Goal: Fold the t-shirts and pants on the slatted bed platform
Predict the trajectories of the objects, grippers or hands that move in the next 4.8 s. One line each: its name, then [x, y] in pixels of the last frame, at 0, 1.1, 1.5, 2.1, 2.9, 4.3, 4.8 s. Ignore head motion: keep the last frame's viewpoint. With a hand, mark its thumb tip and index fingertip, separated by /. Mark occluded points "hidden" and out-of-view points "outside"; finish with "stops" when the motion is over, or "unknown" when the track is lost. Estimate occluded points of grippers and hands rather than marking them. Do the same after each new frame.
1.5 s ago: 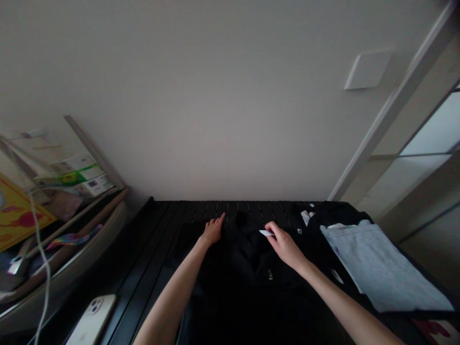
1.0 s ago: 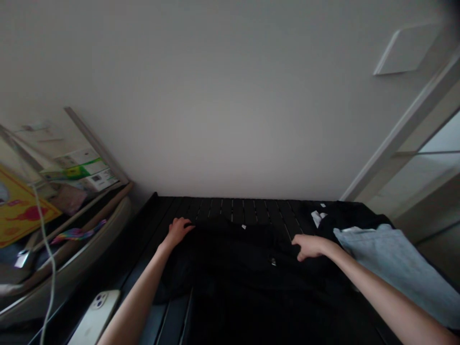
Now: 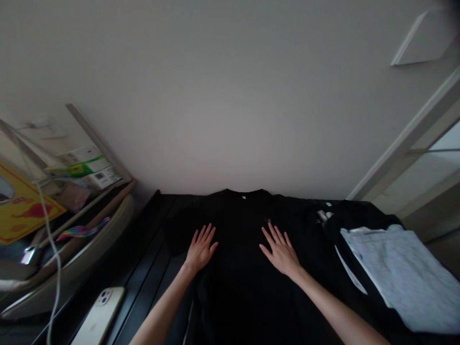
black t-shirt with small chest logo: [246, 266] [249, 293] [247, 295] [246, 294] [248, 282] [270, 281] [269, 284]
left hand: [216, 244]/[216, 229] outside [163, 329]/[170, 310] [166, 340]/[183, 298] [176, 244]/[175, 236] [229, 288]/[230, 263] outside/[202, 332]
right hand: [262, 246]/[264, 229] [296, 342]/[281, 305] [303, 332]/[287, 299] outside outside/[198, 337] [282, 236]/[286, 223] [269, 212]/[271, 209]

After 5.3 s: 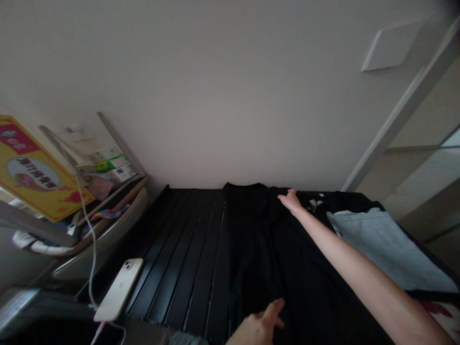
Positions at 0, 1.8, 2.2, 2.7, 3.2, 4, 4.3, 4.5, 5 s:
black t-shirt with small chest logo: [272, 261] [260, 251] [261, 257] [264, 258] [258, 257] [248, 255] [246, 256] stops
left hand: [279, 344]/[284, 300] [251, 299]/[250, 279] [252, 310]/[251, 279] [245, 308]/[246, 280] [246, 309]/[246, 280] [246, 311]/[246, 280] stops
right hand: [278, 194]/[283, 189] [267, 200]/[267, 199] [275, 206]/[275, 202] [294, 204]/[297, 202] [270, 192]/[263, 190] [243, 217]/[244, 207] [242, 208]/[245, 204] [236, 194]/[239, 195] [234, 208]/[231, 203]

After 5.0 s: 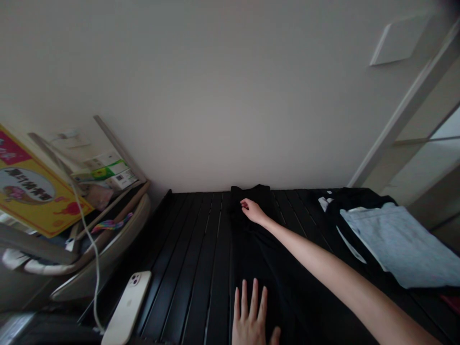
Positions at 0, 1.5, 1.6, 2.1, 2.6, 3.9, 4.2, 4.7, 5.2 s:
black t-shirt with small chest logo: [259, 261] [268, 291] [268, 291] [268, 291] [283, 313] [267, 242] [264, 239] [264, 239] [268, 248]
left hand: [267, 324]/[266, 288] outside outside outside outside [249, 213]/[242, 198] [258, 234]/[254, 221] [238, 220]/[228, 215] [240, 241]/[232, 232]
right hand: [245, 210]/[241, 205] outside outside outside outside [266, 209]/[268, 194] [264, 230]/[264, 216] [265, 228]/[269, 215] [286, 232]/[286, 232]

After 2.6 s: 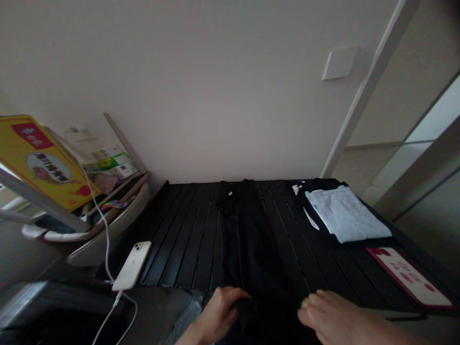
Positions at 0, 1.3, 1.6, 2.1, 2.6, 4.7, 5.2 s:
black t-shirt with small chest logo: [249, 257] [244, 213] [243, 214] [243, 214] [245, 220] hidden [284, 204]
black garment with white tags: [316, 185] [316, 185] [316, 185] [316, 185] [316, 185] hidden [253, 193]
left hand: [239, 310]/[254, 304] [232, 193]/[227, 181] [240, 212]/[238, 203] [224, 202]/[217, 199] [224, 217]/[219, 211] unknown
right hand: [319, 325]/[301, 330] [245, 191]/[248, 179] [245, 209]/[246, 200] [246, 207]/[250, 198] [261, 210]/[262, 210] unknown

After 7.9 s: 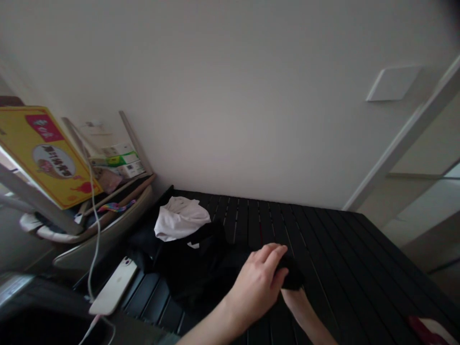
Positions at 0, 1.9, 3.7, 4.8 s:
black t-shirt with small chest logo: [219, 270] [260, 272] [255, 264] [255, 275]
left hand: [284, 272]/[289, 248] [196, 239]/[201, 234] [209, 236]/[216, 227] [212, 278]/[207, 271]

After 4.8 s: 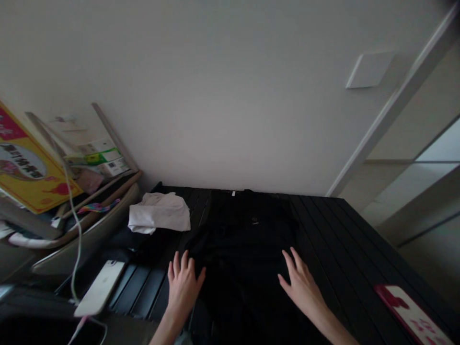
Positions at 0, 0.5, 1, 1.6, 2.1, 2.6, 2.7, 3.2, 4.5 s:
left hand: [200, 271]/[196, 265] [185, 309]/[206, 293] [225, 262]/[233, 252] [207, 216]/[201, 209] [219, 216]/[215, 207] [224, 212]/[219, 204] [224, 211]/[220, 203] [207, 209]/[205, 203] outside/[245, 322]
right hand: [282, 271]/[283, 251] [311, 290]/[292, 273] [283, 248]/[283, 234] [276, 249]/[282, 235] [289, 210]/[301, 205] [290, 200]/[304, 194] [280, 206]/[288, 197] [273, 221]/[277, 211] outside/[295, 324]

